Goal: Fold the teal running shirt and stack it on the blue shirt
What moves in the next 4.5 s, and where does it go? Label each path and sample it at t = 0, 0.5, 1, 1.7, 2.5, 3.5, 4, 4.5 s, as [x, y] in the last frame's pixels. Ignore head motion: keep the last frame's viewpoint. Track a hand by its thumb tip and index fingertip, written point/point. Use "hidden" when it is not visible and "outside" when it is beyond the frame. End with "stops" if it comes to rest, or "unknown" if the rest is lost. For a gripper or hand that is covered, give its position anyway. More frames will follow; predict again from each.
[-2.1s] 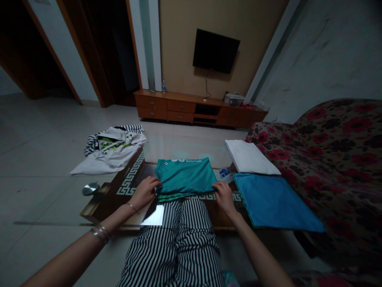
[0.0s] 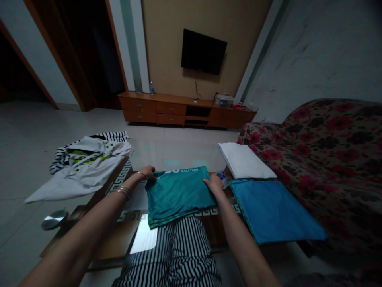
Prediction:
teal running shirt: [180, 194] [183, 196] [226, 215] outside [306, 196] [298, 207] [303, 272] [303, 272]
white and green hoodie: [85, 169] [85, 169] [85, 169] [85, 169] [85, 169] [85, 169] [85, 169] [106, 195]
left hand: [155, 180]/[155, 176] [158, 175]/[156, 176] [174, 171]/[173, 171] [255, 179]/[253, 179] [245, 180]/[243, 179] [267, 246]/[272, 238] [165, 200]/[168, 186] unknown
right hand: [205, 179]/[211, 178] [205, 174]/[206, 173] [236, 174]/[231, 174] [358, 189]/[345, 184] [291, 180]/[288, 176] [317, 222]/[315, 221] [212, 221]/[205, 214] [210, 223]/[202, 216]

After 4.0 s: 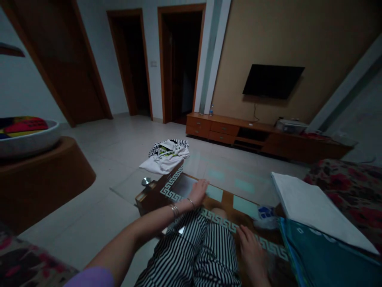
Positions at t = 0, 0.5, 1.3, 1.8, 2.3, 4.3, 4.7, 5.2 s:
white and green hoodie: [165, 159] [172, 178] [189, 224] [216, 232] [212, 229] [208, 218] [209, 225] [207, 214]
black and white striped garment: [156, 147] [156, 147] [163, 176] [167, 125] [177, 156] [174, 151] stops
right hand: [245, 240]/[240, 230] [243, 241]/[236, 230] [216, 241]/[212, 221] [239, 260]/[244, 246] [238, 259]/[244, 243] unknown

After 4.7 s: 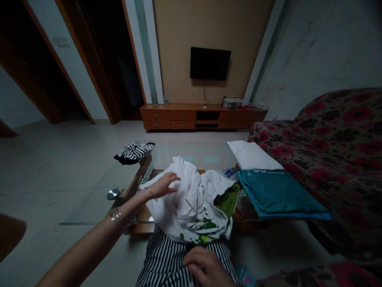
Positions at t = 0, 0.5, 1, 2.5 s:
white and green hoodie: [192, 203] [188, 195] [177, 228] [176, 231]
left hand: [175, 189]/[179, 180] [147, 209]/[152, 209] [134, 200]/[139, 194] [155, 191]/[161, 187]
right hand: [191, 262]/[185, 262] [227, 217]/[224, 218] [207, 227]/[202, 217] [182, 189]/[185, 193]

